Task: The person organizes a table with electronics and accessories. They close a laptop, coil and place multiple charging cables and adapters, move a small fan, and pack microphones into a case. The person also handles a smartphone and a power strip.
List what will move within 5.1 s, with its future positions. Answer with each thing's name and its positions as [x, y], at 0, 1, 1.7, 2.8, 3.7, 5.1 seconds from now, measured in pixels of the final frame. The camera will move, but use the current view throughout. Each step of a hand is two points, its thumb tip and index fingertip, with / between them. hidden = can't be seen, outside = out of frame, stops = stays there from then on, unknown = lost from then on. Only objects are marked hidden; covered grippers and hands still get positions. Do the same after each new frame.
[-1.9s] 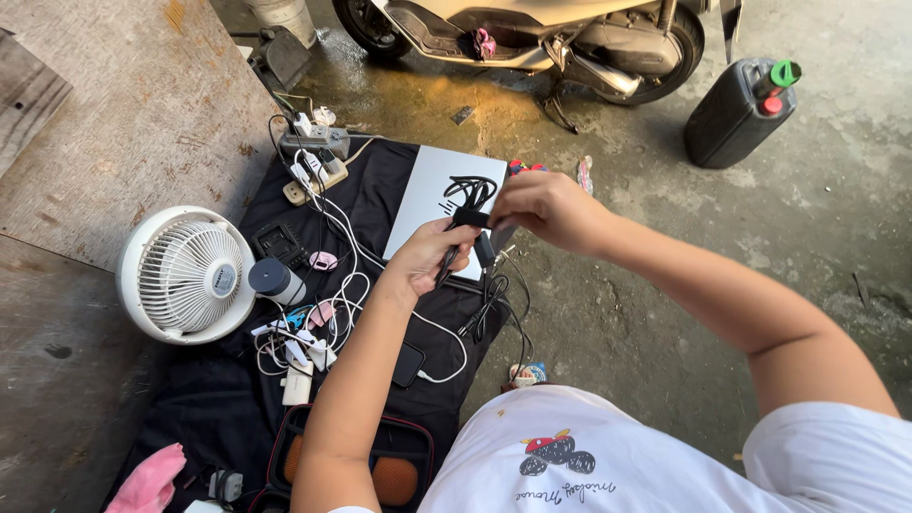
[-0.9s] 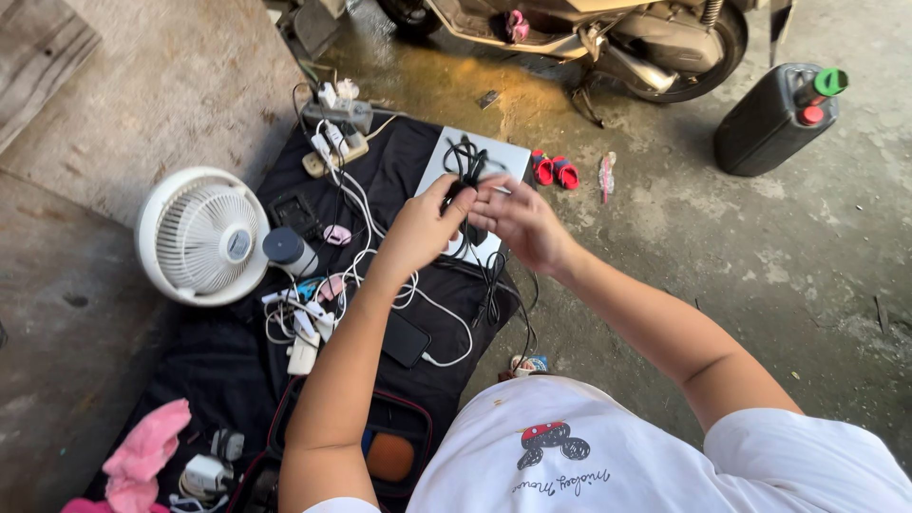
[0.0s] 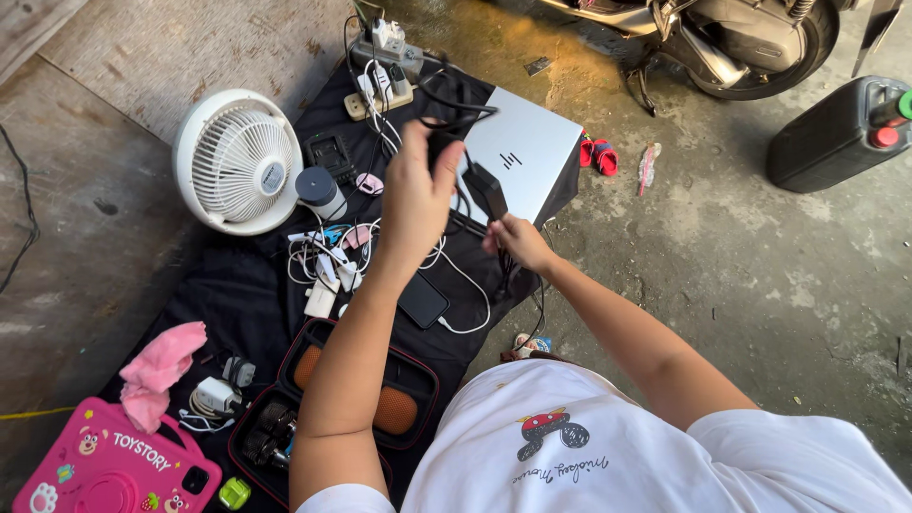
black laptop power adapter with cable: [473, 178] [403, 229] [466, 220] [439, 88] [448, 99] [448, 99]
smartphone in dark case: [422, 301] [422, 301] [422, 301] [422, 301] [422, 301] [324, 264]
white phone charger with cable: [382, 83] [382, 83] [382, 83] [382, 83] [382, 83] [365, 94]
left hand: [460, 146]/[442, 136] [431, 250]/[416, 234] [485, 254]/[469, 237] [441, 116]/[432, 129] [356, 247]/[350, 243] [284, 268]/[313, 245]
right hand: [492, 223]/[488, 232] [477, 282]/[489, 253] [479, 226]/[470, 235] [456, 117]/[455, 62] [432, 198]/[416, 173] [446, 335]/[433, 322]

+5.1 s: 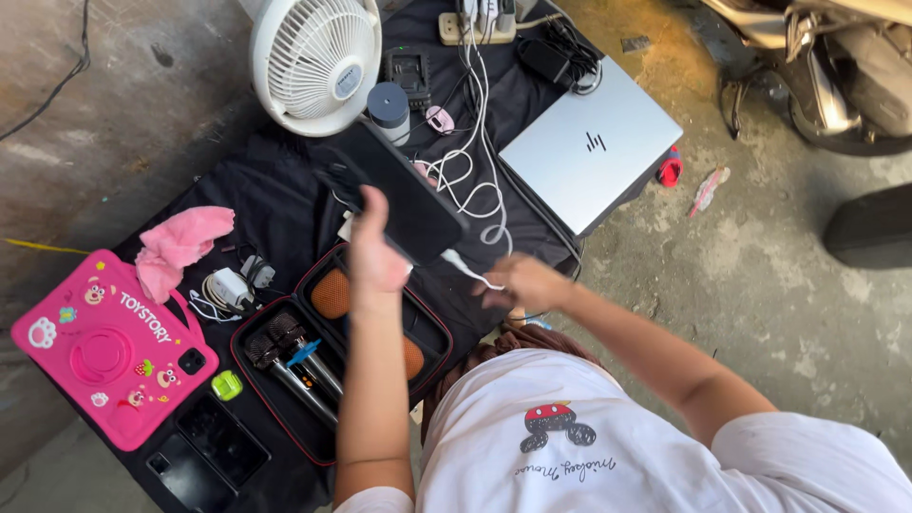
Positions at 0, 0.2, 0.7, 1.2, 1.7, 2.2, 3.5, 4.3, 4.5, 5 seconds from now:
smartphone in dark case: [393, 192] [341, 196] [434, 187] [492, 126] [484, 66] [484, 66] [468, 108] [434, 168] [455, 180] [503, 135]
white phone charger with cable: [489, 14] [489, 11] outside [484, 16] [481, 27] [480, 28] [535, 36] [475, 21] [473, 30] [502, 98]
left hand: [368, 192]/[401, 174] [307, 195]/[349, 168] [423, 168]/[422, 159] [477, 71]/[482, 99] [473, 5]/outside [473, 9]/outside [470, 38]/[465, 46] [424, 95]/[452, 97] [451, 124]/[472, 124] [495, 89]/[504, 103]
right hand: [490, 304]/[481, 287] [535, 207]/[522, 200] [574, 93]/[555, 71] [539, 27]/[541, 31] [502, 3]/outside [494, 4]/outside outside [491, 17]/outside [486, 44]/[485, 14] [477, 67]/[512, 61]

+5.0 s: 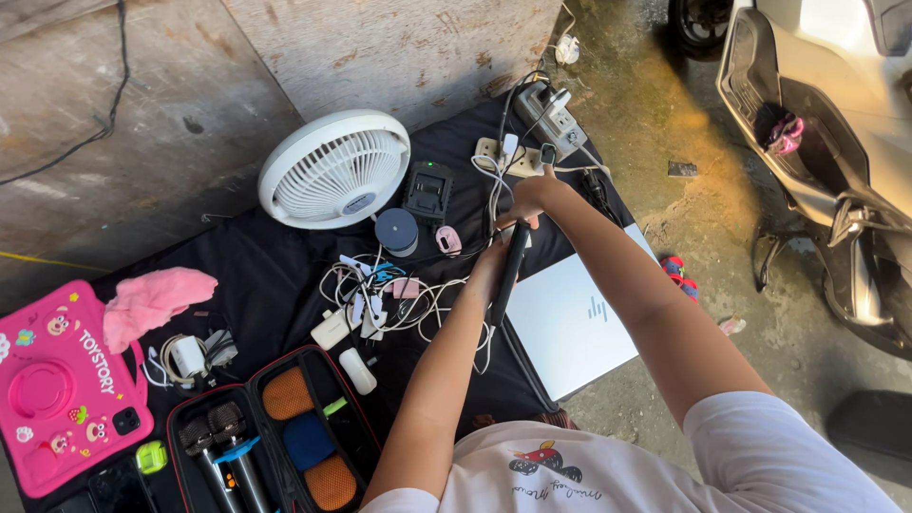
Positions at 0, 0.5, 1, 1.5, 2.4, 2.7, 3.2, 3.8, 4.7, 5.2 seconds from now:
smartphone in dark case: [509, 274] [455, 350] [424, 414] [381, 366] [145, 510] outside outside outside outside outside
white phone charger with cable: [522, 231] [507, 317] [480, 405] [451, 494] outside outside outside outside [368, 452] [375, 441]
left hand: [510, 239]/[515, 253] [486, 314]/[498, 329] [462, 374]/[478, 378] [324, 359]/[357, 341] outside outside outside outside/[87, 504] [142, 498]/[134, 509] [125, 502]/[118, 508]
right hand: [494, 225]/[532, 225] [504, 215]/[506, 200] [481, 451]/[433, 385] [408, 467]/[421, 460] outside outside outside/[241, 503] outside/[265, 503] [340, 425]/[357, 422] [353, 423]/[369, 414]

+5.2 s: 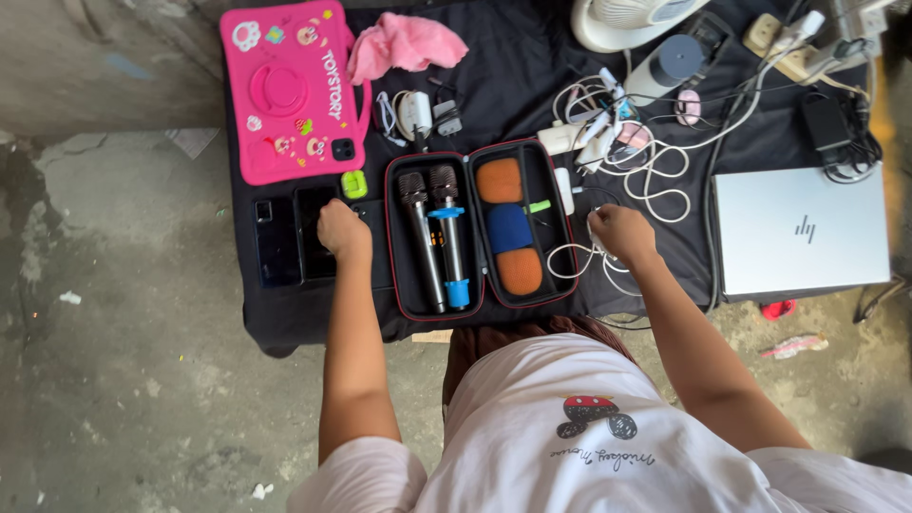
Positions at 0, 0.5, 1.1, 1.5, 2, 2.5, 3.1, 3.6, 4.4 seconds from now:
white phone charger with cable: [601, 239] [620, 245] stops
black microphone case with red zipper: [477, 231] [479, 225] [452, 236] [454, 238] [452, 236] [495, 217] [543, 203] [554, 204] [541, 227]
left hand: [354, 211]/[346, 213] [399, 231]/[387, 230] [410, 248]/[399, 238] [416, 224]/[401, 243] [450, 221]/[408, 228] [497, 226]/[463, 183] [541, 236]/[499, 177] [567, 234]/[529, 179] [505, 272]/[481, 221]
right hand: [590, 214]/[595, 219] [563, 215]/[578, 213] [481, 252]/[494, 223] [446, 292]/[426, 259] [473, 250]/[495, 215] [567, 185]/[569, 185] [621, 152]/[624, 171] [618, 155]/[625, 167] [585, 195]/[595, 203]

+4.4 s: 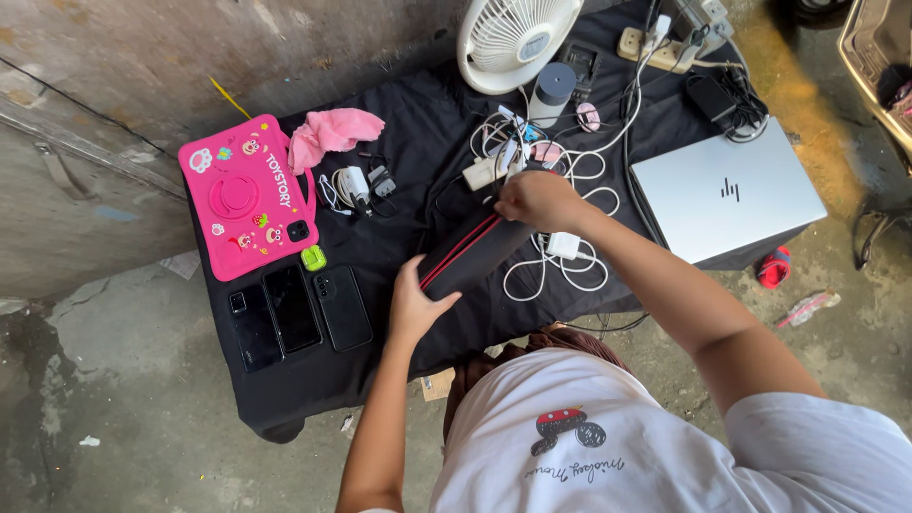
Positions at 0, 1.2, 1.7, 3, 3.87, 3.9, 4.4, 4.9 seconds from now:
black microphone case with red zipper: [477, 245] [472, 235] [511, 217] [467, 196] [423, 115] [424, 115] [416, 123] [406, 113]
left hand: [458, 293]/[424, 253] [470, 272]/[426, 235] [497, 263]/[452, 227] [438, 199]/[414, 181] [425, 173]/[410, 159] [424, 172]/[409, 157] [417, 176]/[392, 159] [478, 177]/[467, 170]
right hand: [499, 208]/[512, 212] [482, 206]/[494, 210] [464, 259]/[453, 237] [504, 159]/[508, 115] [436, 102]/[445, 87] [435, 100]/[443, 87] [432, 116]/[450, 95] [585, 157]/[585, 149]

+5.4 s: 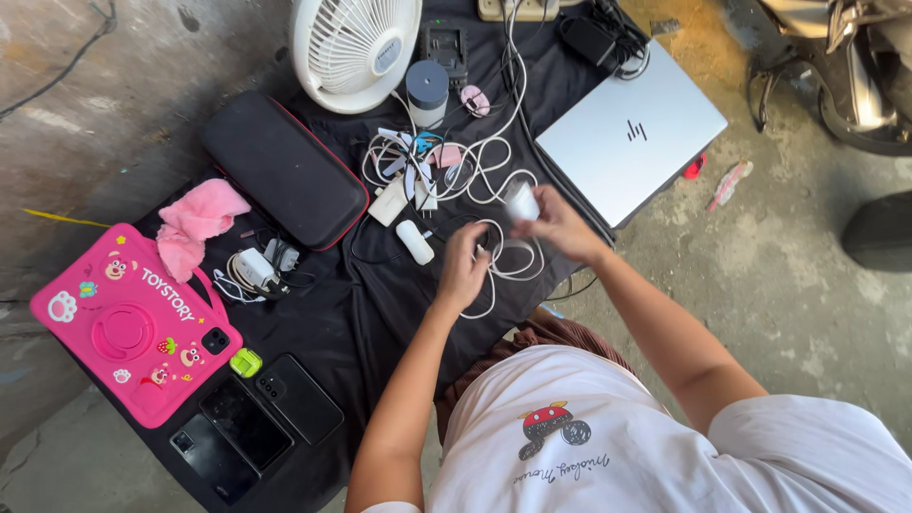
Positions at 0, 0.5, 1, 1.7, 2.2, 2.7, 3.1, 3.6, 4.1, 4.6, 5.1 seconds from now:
white phone charger with cable: [522, 204] [731, 23] [572, 212] [533, 185] [549, 222] [517, 218] [521, 236] [509, 214] [529, 236] [508, 205] [508, 214]
left hand: [487, 253]/[485, 230] [492, 244]/[486, 251] [592, 240]/[589, 216] [547, 197]/[534, 163] [543, 206]/[572, 190] [535, 221]/[529, 183] [515, 234]/[536, 196] [513, 220]/[506, 181] [533, 242]/[541, 191] [530, 223]/[502, 182] [501, 220]/[493, 182]
right hand: [516, 224]/[519, 198] [730, 68]/[746, 23] [617, 241]/[584, 201] [574, 252]/[577, 240] [599, 143]/[597, 154] [590, 260]/[572, 259] [565, 181]/[560, 201] [563, 278]/[556, 267] [568, 193]/[553, 191] [552, 268]/[546, 252] [572, 215]/[558, 219]

